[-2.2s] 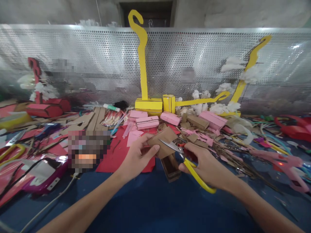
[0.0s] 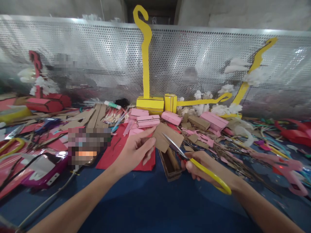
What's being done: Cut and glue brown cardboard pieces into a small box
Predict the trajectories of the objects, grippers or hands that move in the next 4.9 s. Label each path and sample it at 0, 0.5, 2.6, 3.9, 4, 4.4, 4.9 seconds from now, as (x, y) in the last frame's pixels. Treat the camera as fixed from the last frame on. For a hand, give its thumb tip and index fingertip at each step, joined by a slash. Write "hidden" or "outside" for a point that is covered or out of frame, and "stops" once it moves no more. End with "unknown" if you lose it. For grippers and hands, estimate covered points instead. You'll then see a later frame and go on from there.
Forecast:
scissors with yellow and red handles: (188, 158) (187, 158) hidden (189, 143) stops
small open brown cardboard box: (170, 164) (170, 164) (170, 164) (168, 162) (167, 160) (163, 147) (161, 144)
flat brown cardboard piece: (167, 138) (167, 138) (151, 139) (146, 136) stops
left hand: (156, 138)/(159, 127) (157, 138)/(159, 128) (157, 150)/(153, 133) (170, 155)/(166, 140) (169, 155)/(165, 141) (168, 156)/(163, 138) (166, 153)/(163, 137)

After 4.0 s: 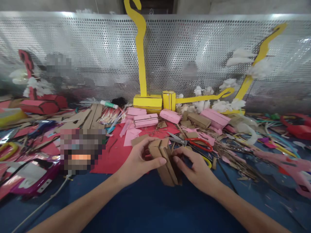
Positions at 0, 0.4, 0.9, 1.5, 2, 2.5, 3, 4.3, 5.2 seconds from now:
scissors with yellow and red handles: (189, 144) (189, 144) (188, 144) (188, 144) (193, 141) (183, 154) (184, 156) (193, 152) (187, 163)
small open brown cardboard box: (165, 162) (159, 149) (158, 147) (157, 145) (152, 154) (149, 170) (149, 175) (154, 143) (158, 150)
left hand: (166, 159)/(162, 143) (165, 160)/(159, 140) (162, 157)/(159, 139) (161, 155)/(158, 138) (155, 145)/(151, 133) (162, 159)/(162, 147) (161, 160)/(163, 152) (156, 155)/(153, 135) (154, 154)/(155, 140)
right hand: (175, 157)/(174, 160) (181, 155)/(178, 152) (195, 149)/(193, 144) (196, 151)/(193, 143) (189, 150)/(192, 136) (182, 166)/(189, 144) (181, 168)/(187, 154) (186, 159)/(188, 153) (176, 172)/(192, 168)

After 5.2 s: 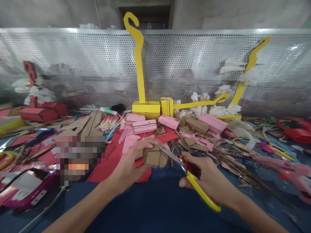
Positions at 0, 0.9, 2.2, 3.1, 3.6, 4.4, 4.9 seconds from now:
scissors with yellow and red handles: (186, 170) (184, 169) (183, 170) (185, 170) (191, 156) (187, 162) (184, 165)
small open brown cardboard box: (156, 157) (155, 158) (156, 158) (157, 158) (155, 153) (153, 163) (149, 179)
left hand: (152, 161)/(152, 147) (152, 162)/(152, 151) (154, 162)/(153, 153) (155, 163)/(152, 153) (151, 160)/(150, 145) (155, 174)/(157, 144) (157, 176)/(161, 148)
right hand: (174, 180)/(191, 175) (174, 177)/(186, 171) (173, 178)/(188, 174) (174, 181)/(195, 179) (182, 163)/(189, 160) (187, 161)/(192, 154) (184, 166)/(189, 157)

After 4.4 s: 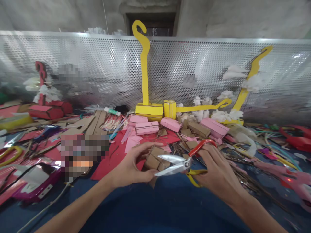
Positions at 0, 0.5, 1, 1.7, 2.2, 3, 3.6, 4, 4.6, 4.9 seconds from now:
scissors with yellow and red handles: (188, 164) (185, 167) (183, 167) (185, 166) (190, 155) (185, 159) (179, 170) (174, 175) (176, 173) (183, 164)
small open brown cardboard box: (155, 164) (152, 178) (145, 181) (143, 179) (146, 174) (140, 176) (145, 153) (148, 157) stops
left hand: (158, 174)/(160, 145) (160, 176)/(163, 149) (159, 169)/(161, 155) (157, 166)/(160, 156) (153, 156)/(152, 148) (148, 144)/(152, 156) (146, 144)/(151, 144) (149, 147)/(153, 146) (149, 147)/(153, 147) (146, 144)/(151, 143)
right hand: (189, 164)/(194, 157) (186, 168)/(191, 160) (182, 173)/(189, 167) (183, 171)/(194, 174) (185, 161)/(194, 161) (180, 165)/(189, 162) (178, 185)/(181, 169) (172, 194)/(181, 178) (174, 190)/(187, 181) (177, 173)/(191, 173)

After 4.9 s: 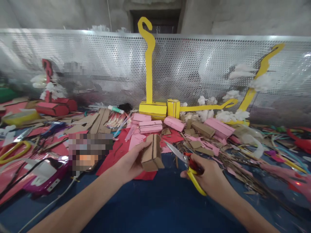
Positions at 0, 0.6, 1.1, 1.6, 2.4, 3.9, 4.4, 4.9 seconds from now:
scissors with yellow and red handles: (188, 164) (181, 166) (177, 169) (179, 169) (190, 155) (185, 165) (187, 166) (198, 153)
small open brown cardboard box: (152, 153) (148, 149) (154, 151) (155, 153) (154, 143) (147, 162) hidden hidden
left hand: (151, 143)/(155, 142) (148, 140)/(152, 141) (152, 143)/(160, 142) (154, 144)/(159, 145) (148, 138)/(154, 136) (164, 163)/(150, 147) unknown
right hand: (181, 172)/(195, 172) (178, 180)/(183, 165) (176, 184)/(180, 170) (178, 183)/(190, 179) (184, 165)/(188, 159) (180, 176)/(190, 175) (178, 175)/(192, 176) (192, 157)/(190, 155)

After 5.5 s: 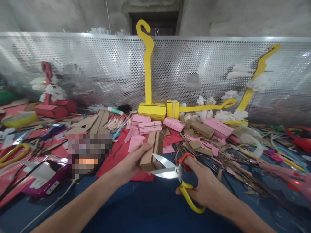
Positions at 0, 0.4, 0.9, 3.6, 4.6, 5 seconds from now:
scissors with yellow and red handles: (179, 173) (179, 173) (180, 172) (199, 153) (184, 162) (187, 158)
small open brown cardboard box: (152, 151) (153, 152) (153, 152) (149, 154) (154, 160) (151, 155)
left hand: (154, 142)/(156, 147) (155, 143)/(156, 146) (155, 143)/(155, 148) (158, 156)/(154, 138) (161, 172)/(156, 143) (160, 161)/(154, 140)
right hand: (178, 187)/(184, 171) (176, 191)/(187, 178) (177, 189)/(191, 181) (191, 156)/(191, 154) (178, 174)/(186, 170) (181, 165)/(185, 167)

